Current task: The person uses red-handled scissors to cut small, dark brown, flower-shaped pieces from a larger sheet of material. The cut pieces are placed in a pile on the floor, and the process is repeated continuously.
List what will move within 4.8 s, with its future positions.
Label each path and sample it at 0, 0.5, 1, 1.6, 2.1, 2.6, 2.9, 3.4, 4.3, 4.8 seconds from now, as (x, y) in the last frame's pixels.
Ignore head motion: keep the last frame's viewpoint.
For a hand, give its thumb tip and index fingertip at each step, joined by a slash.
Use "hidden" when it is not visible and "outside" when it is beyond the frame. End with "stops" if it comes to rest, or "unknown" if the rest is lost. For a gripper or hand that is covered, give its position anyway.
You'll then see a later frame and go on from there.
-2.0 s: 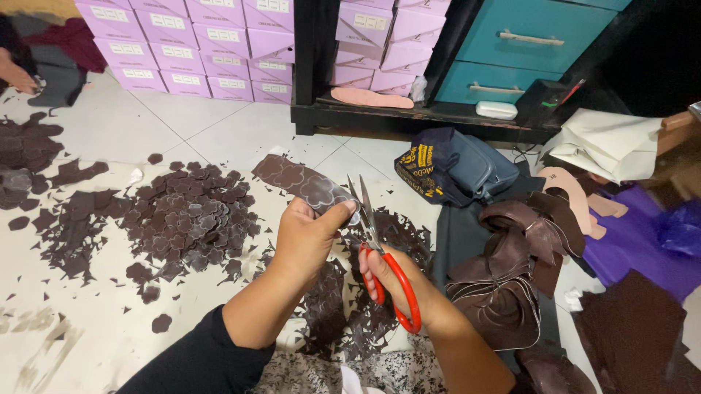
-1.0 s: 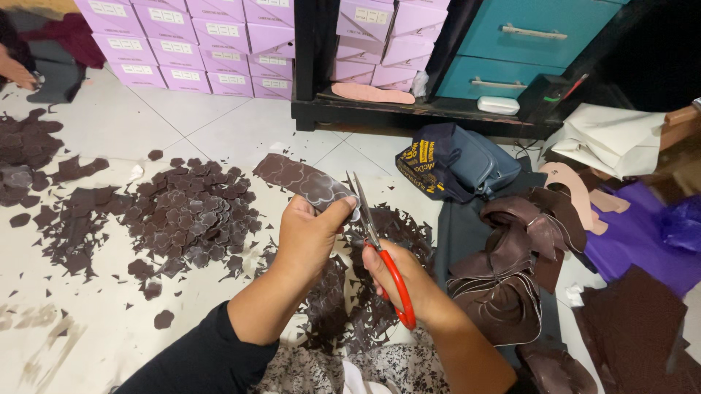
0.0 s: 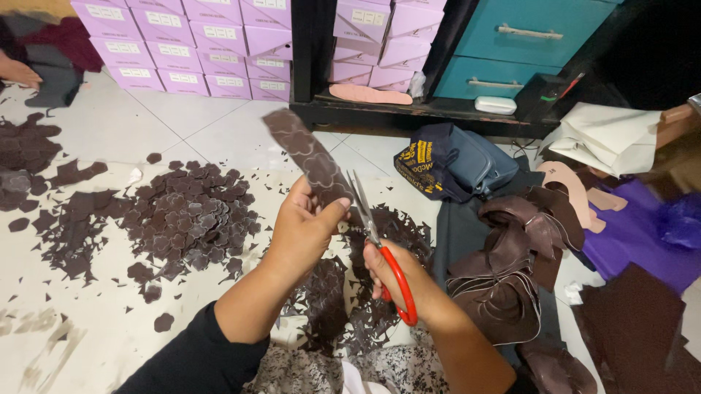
dark brown strip with flower outlines: (310, 160) (324, 162) (325, 165) (331, 163) (337, 162) (350, 169) (347, 178) (359, 178) (354, 185) (342, 173)
left hand: (345, 201)/(342, 178) (346, 206)/(344, 185) (348, 207)/(346, 187) (339, 209)/(335, 153) (336, 208)/(331, 146) (342, 209)/(329, 163) (340, 208)/(327, 166) (348, 207)/(341, 204) (353, 214)/(344, 205) (356, 212)/(343, 209)
right hand: (369, 247)/(369, 269) (365, 254)/(361, 271) (367, 251)/(369, 273) (368, 256)/(375, 279) (362, 265)/(366, 278) (370, 257)/(374, 274) (369, 256)/(375, 274) (368, 257)/(370, 269) (370, 258)/(372, 273) (373, 255)/(371, 270)

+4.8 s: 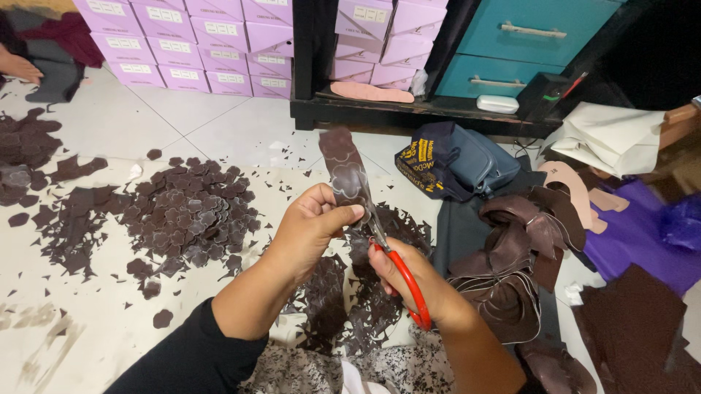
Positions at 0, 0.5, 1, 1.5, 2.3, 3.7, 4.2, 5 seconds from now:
dark brown strip with flower outlines: (344, 170) (336, 164) (336, 169) (336, 168) (331, 154) (370, 156) (371, 167) (372, 168)
left hand: (358, 209)/(345, 206) (361, 208)/(350, 202) (362, 206)/(353, 199) (354, 196)/(355, 182) (349, 200)/(344, 157) (351, 190)/(359, 195) (349, 193)/(351, 202) (348, 190)/(352, 199)
right hand: (375, 252)/(373, 267) (376, 244)/(371, 266) (376, 241)/(376, 266) (375, 242)/(376, 262) (367, 246)/(365, 263) (370, 242)/(365, 254) (368, 244)/(362, 258) (371, 244)/(372, 265)

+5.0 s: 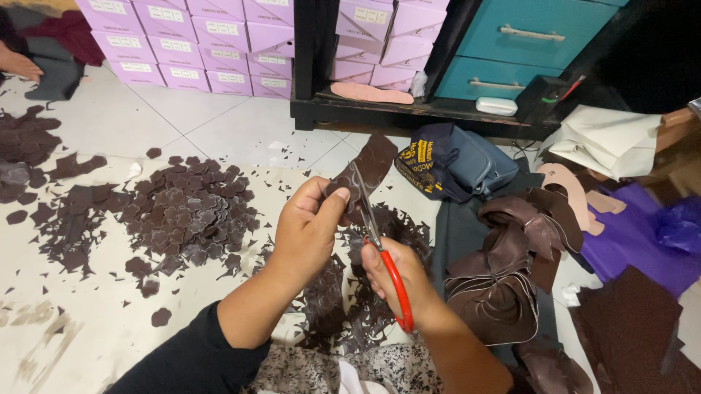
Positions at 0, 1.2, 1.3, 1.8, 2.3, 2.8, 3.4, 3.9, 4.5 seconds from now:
dark brown strip with flower outlines: (368, 170) (365, 180) (376, 181) (384, 177) (383, 180) (371, 192) (381, 190) (372, 194) (386, 193)
left hand: (344, 192)/(348, 201) (347, 198)/(356, 196) (350, 202)/(360, 197) (349, 201)/(360, 196) (340, 198)/(354, 191) (340, 203)/(362, 188) (338, 198)/(351, 203) (344, 199)/(352, 205) (356, 205)/(353, 203)

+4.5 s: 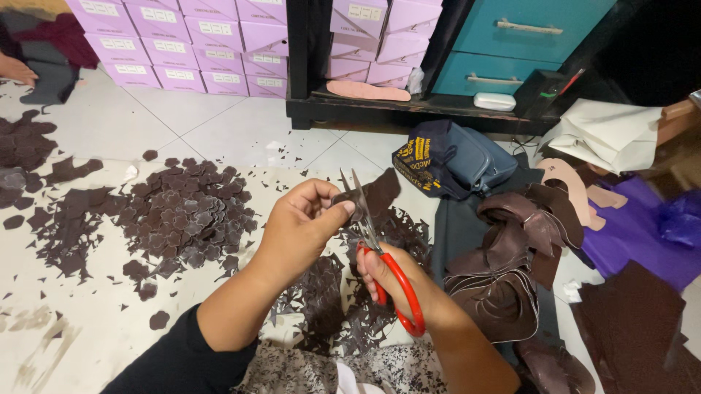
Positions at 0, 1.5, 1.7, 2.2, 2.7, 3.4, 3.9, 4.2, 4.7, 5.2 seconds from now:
dark brown strip with flower outlines: (379, 194) (378, 183) (381, 179) (374, 177) (365, 178) hidden hidden hidden hidden hidden
small brown flower-shaped piece: hidden hidden hidden hidden (340, 210) (347, 202) (342, 205) (337, 205) (347, 197) (337, 193)
left hand: (349, 206)/(345, 205) (358, 207)/(355, 208) (357, 208)/(354, 208) (357, 205)/(353, 207) (339, 208)/(331, 208) (344, 203)/(345, 203) (342, 204)/(359, 202) (337, 203)/(354, 203) (356, 207)/(360, 199) (345, 199)/(353, 201)

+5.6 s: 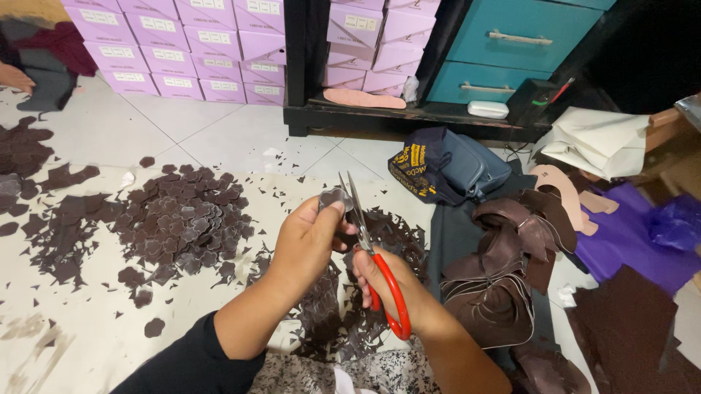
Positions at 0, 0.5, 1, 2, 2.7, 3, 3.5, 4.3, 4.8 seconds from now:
red-handled scissors: (368, 245) (370, 245) (376, 245) (374, 248) (373, 247) (370, 245) (384, 237) (433, 210) (429, 213)
dark brown strip with flower outlines: hidden hidden hidden hidden hidden hidden hidden (389, 252) (380, 237)
small brown flower-shaped piece: (334, 201) (336, 200) (335, 197) (333, 202) (336, 199) (337, 199) (331, 196) (247, 174) hidden
left hand: (338, 204)/(348, 212) (337, 202)/(349, 209) (336, 199)/(349, 205) (343, 211)/(348, 214) (335, 202)/(346, 210) (335, 201)/(348, 208) (329, 198)/(338, 209) (254, 181)/(244, 190) (375, 277)/(365, 214)
right hand: (362, 253)/(359, 276) (365, 249)/(363, 274) (371, 250)/(374, 278) (369, 254)/(371, 276) (367, 251)/(371, 278) (362, 248)/(366, 273) (373, 244)/(371, 263) (400, 224)/(416, 226) (395, 223)/(410, 226)

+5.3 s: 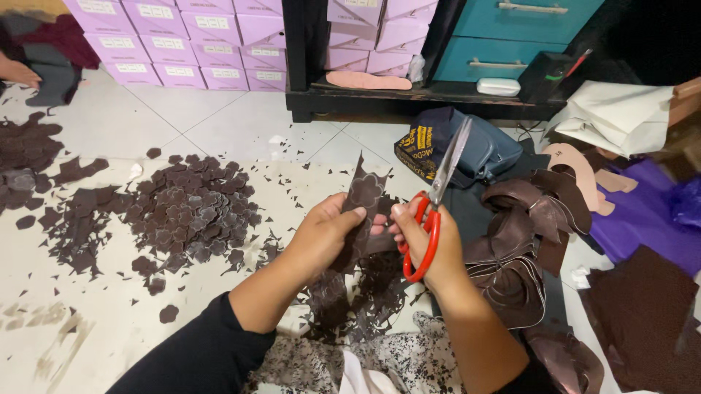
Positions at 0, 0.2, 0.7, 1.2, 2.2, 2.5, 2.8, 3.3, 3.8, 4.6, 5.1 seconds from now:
red-handled scissors: (432, 204) (423, 205) (392, 222) (375, 231) (380, 233) (382, 230) (384, 230) (391, 228) (389, 230) (387, 235) (386, 236)
dark brown strip with flower outlines: (359, 213) (362, 214) (337, 196) (340, 205) (348, 217) (349, 217) (349, 214) (343, 209) (337, 205) (335, 205) (341, 205)
left hand: (360, 212)/(373, 207) (363, 212)/(376, 207) (343, 179)/(350, 177) (347, 181)/(353, 181) (354, 192)/(355, 196) (355, 190)/(356, 194) (355, 189)/(358, 191) (354, 186)/(362, 187) (347, 188)/(356, 187) (349, 196)/(356, 199) (354, 201)/(360, 204)
right hand: (398, 207)/(408, 216) (390, 212)/(396, 218) (363, 238)/(379, 241) (350, 254)/(365, 254) (370, 244)/(366, 254) (372, 237)/(370, 256) (376, 234)/(374, 256) (384, 234)/(385, 256) (378, 236)/(383, 257) (379, 242)/(390, 264) (378, 245)/(381, 263)

